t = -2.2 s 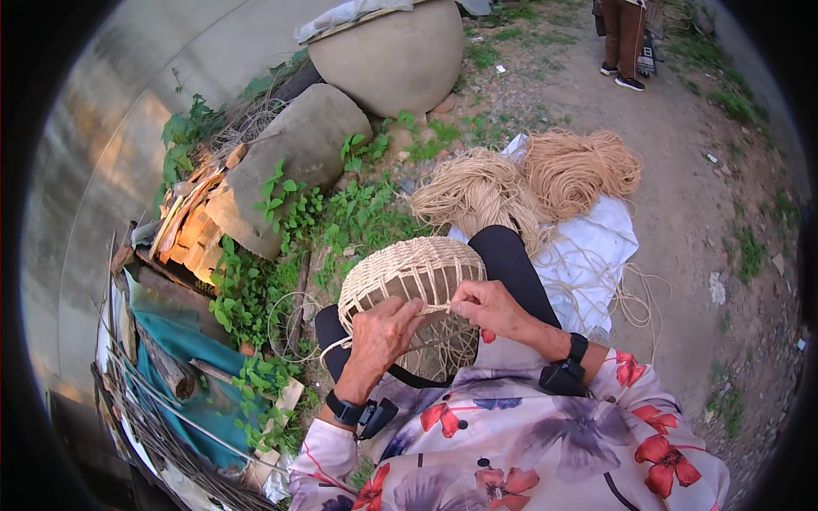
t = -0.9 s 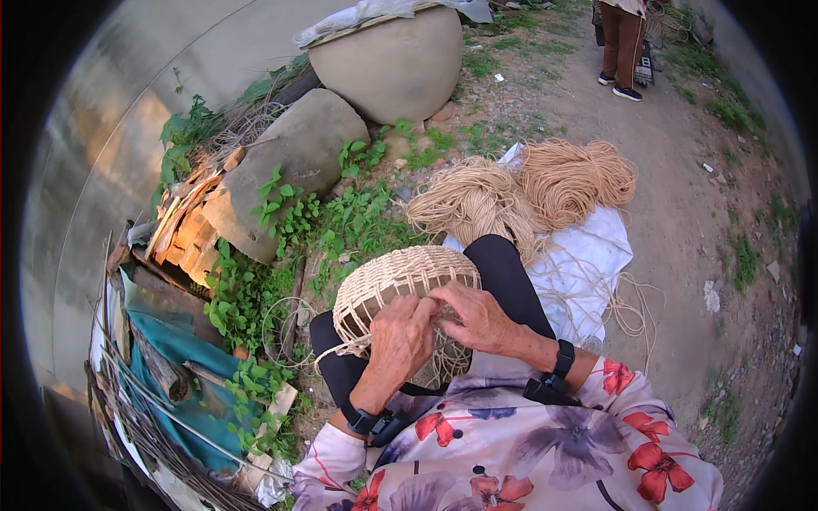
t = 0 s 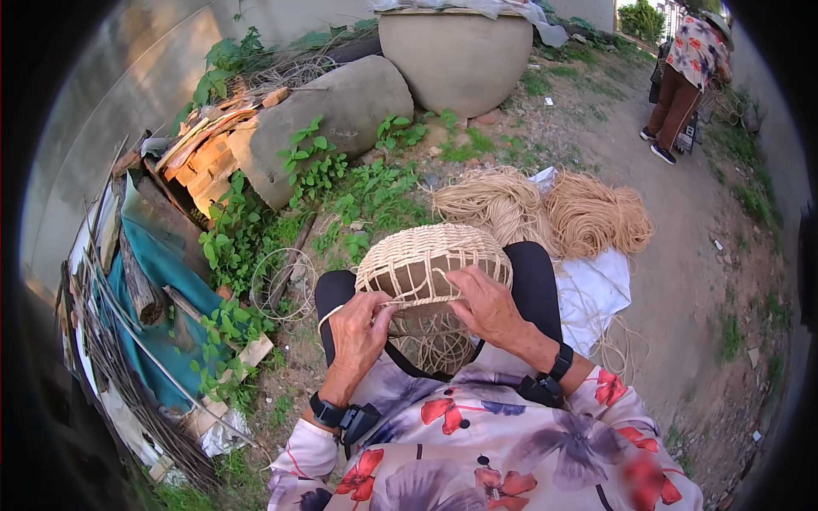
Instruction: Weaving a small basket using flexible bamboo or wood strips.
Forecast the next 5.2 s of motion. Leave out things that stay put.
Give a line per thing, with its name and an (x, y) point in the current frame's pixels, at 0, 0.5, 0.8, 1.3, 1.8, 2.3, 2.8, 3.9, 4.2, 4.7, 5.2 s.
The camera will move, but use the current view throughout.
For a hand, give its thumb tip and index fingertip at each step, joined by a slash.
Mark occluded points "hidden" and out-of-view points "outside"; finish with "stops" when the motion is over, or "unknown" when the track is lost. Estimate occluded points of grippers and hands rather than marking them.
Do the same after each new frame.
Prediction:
small woven basket: (432, 272) (431, 266) (430, 266) (430, 269) (436, 268) (433, 275) (434, 276) (425, 267) (436, 267) (445, 269) (453, 274)
long tan weaving strand: (415, 301) (408, 298) (433, 297) (415, 303) (430, 300) (397, 303) (391, 269) (425, 242) (435, 254) (439, 271) (438, 286)
left hand: (392, 306)/(385, 300) (384, 307)/(381, 284) (413, 294)/(406, 287) (385, 305)/(383, 305) (404, 308)/(401, 303) (369, 301)/(369, 298) (401, 258)/(395, 250) (417, 218)/(423, 218) (423, 226)/(429, 206) (428, 271)/(456, 245) (436, 284)/(466, 244)
right hand: (455, 303)/(451, 276) (463, 296)/(455, 284) (463, 298)/(454, 286) (462, 302)/(452, 292) (468, 305)/(462, 293) (454, 320)/(434, 299) (449, 316)/(436, 300) (446, 300)/(438, 282) (451, 299)/(446, 286) (449, 297)/(447, 289) (456, 306)/(450, 299)

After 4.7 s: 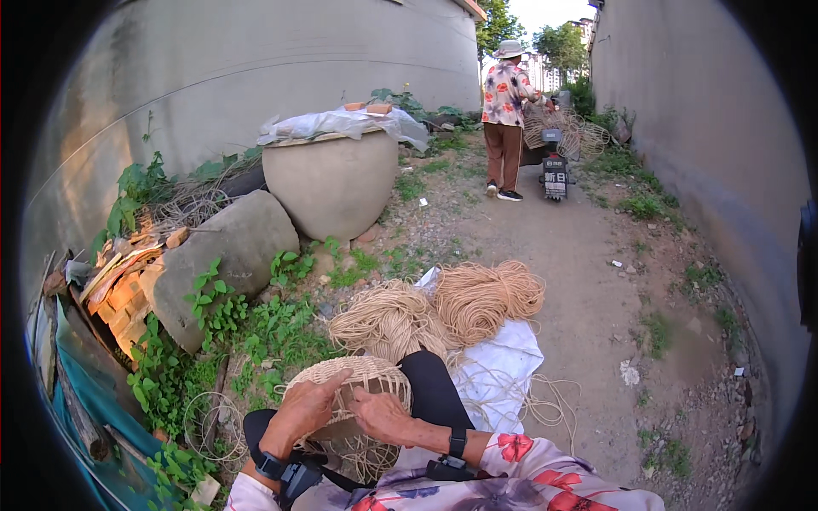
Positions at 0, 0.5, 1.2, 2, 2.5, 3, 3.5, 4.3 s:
long tan weaving strand: (343, 396) (346, 409) (364, 414) (359, 415) (365, 413) (364, 417) (359, 424) (295, 449)
left hand: (332, 398)/(350, 372) (343, 407)/(360, 369) (350, 402)/(347, 382) (324, 398)/(317, 393) (315, 404)/(314, 403) (321, 414)/(326, 404) (321, 428)/(323, 423) (255, 462)/(252, 461)
right hand: (360, 416)/(356, 409) (367, 422)/(361, 417) (375, 413)/(370, 408) (372, 410)/(369, 402) (375, 408)/(379, 399) (375, 413)/(374, 402) (372, 416)/(368, 406) (373, 416)/(368, 406)

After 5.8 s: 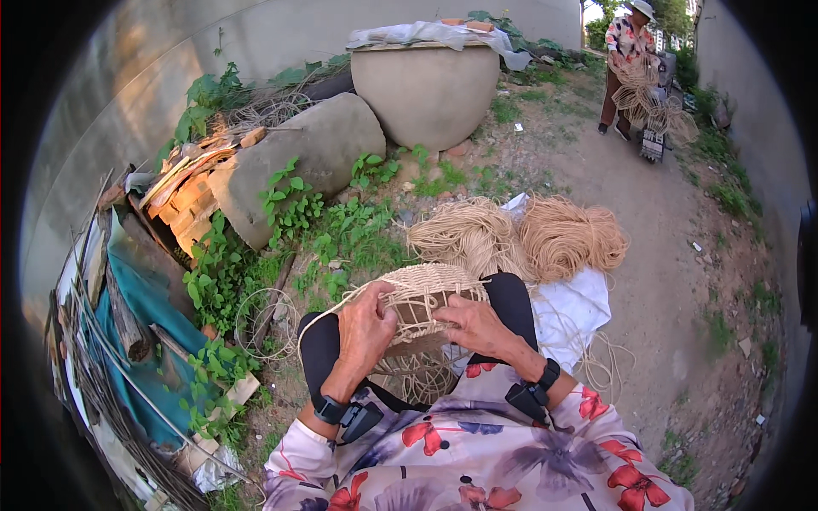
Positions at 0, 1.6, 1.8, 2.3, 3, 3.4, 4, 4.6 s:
long tan weaving strand: (326, 313) (356, 288) (422, 213) (421, 261) (450, 281) (447, 269) (449, 274) (455, 300)
left hand: (388, 310)/(386, 292) (382, 323)/(380, 316) (383, 328)/(378, 308) (371, 312)/(369, 312) (352, 304)/(362, 304) (392, 260)/(398, 261) (381, 265)/(385, 266) (390, 311)/(410, 274)
right hand: (448, 334)/(436, 316) (388, 291)/(397, 288) (463, 224)/(468, 232) (506, 284)/(508, 291) (435, 334)/(427, 316) (433, 341)/(426, 322) (439, 334)/(427, 315) (411, 341)/(421, 323)

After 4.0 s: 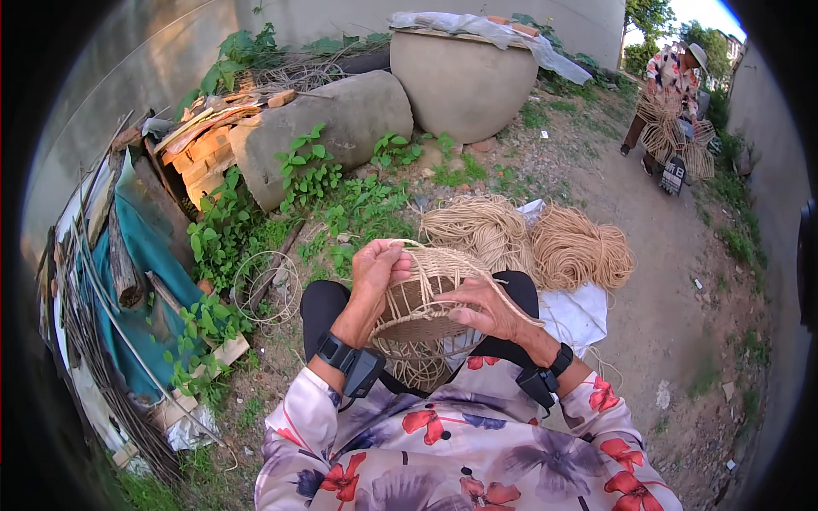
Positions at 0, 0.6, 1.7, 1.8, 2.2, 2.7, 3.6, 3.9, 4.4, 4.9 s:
long tan weaving strand: (467, 264) (470, 291) (467, 287) (464, 288) (470, 296) (491, 282) stops
left hand: (400, 244)/(404, 247) (403, 291)/(430, 257) (380, 321)/(371, 307) (381, 319)/(374, 314) (393, 321)/(390, 315) (405, 313)/(401, 307) stops
right hand: (451, 322)/(439, 301) (420, 325)/(430, 309) (428, 321)/(419, 300) (436, 314)/(433, 293) (460, 329)/(471, 305) (465, 316)/(475, 299) stops

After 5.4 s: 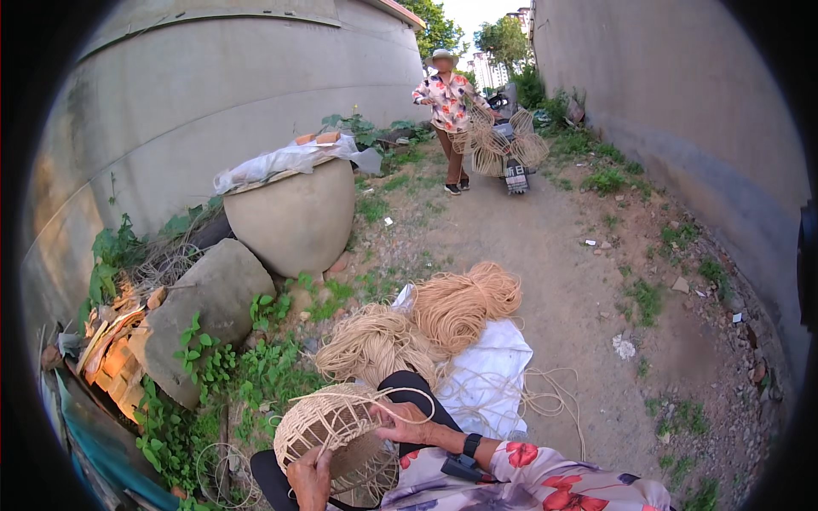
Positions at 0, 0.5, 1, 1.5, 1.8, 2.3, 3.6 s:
long tan weaving strand: (381, 393) (378, 394) (369, 393) (356, 394) (335, 401) (341, 400) (333, 416)
left hand: (326, 455)/(321, 458) (328, 454)/(323, 454) (311, 445)/(316, 450) (285, 453)/(290, 453) (299, 451)/(279, 435) (323, 445)/(318, 441) (326, 434)/(318, 427)
right hand: (378, 434)/(373, 412) (377, 433)/(375, 413) (379, 432)/(374, 410) (387, 435)/(381, 414) (370, 418)/(375, 415) (371, 419)/(372, 415) (357, 425)/(346, 410)

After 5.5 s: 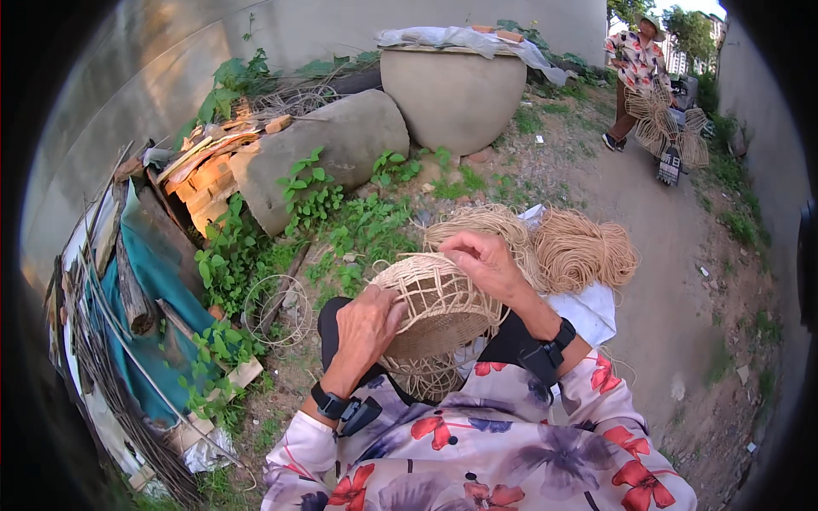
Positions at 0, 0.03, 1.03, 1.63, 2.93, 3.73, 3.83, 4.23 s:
long tan weaving strand: (415, 266) (415, 268) (350, 312) (366, 311) (405, 281) (432, 281) (444, 280) (471, 282)
left hand: (398, 305)/(390, 296) (397, 305)/(391, 300) (336, 319)/(332, 326) (360, 315)/(358, 323) (406, 310)/(418, 279) (399, 320)/(395, 289) (395, 323)/(385, 301) (392, 321)/(389, 326)
right hand: (449, 255)/(443, 250) (454, 254)/(449, 250) (613, 301)/(611, 305) (405, 300)/(392, 279) (413, 315)/(416, 309) (463, 298)/(464, 290) (500, 287)/(501, 283) (511, 304)/(512, 303)

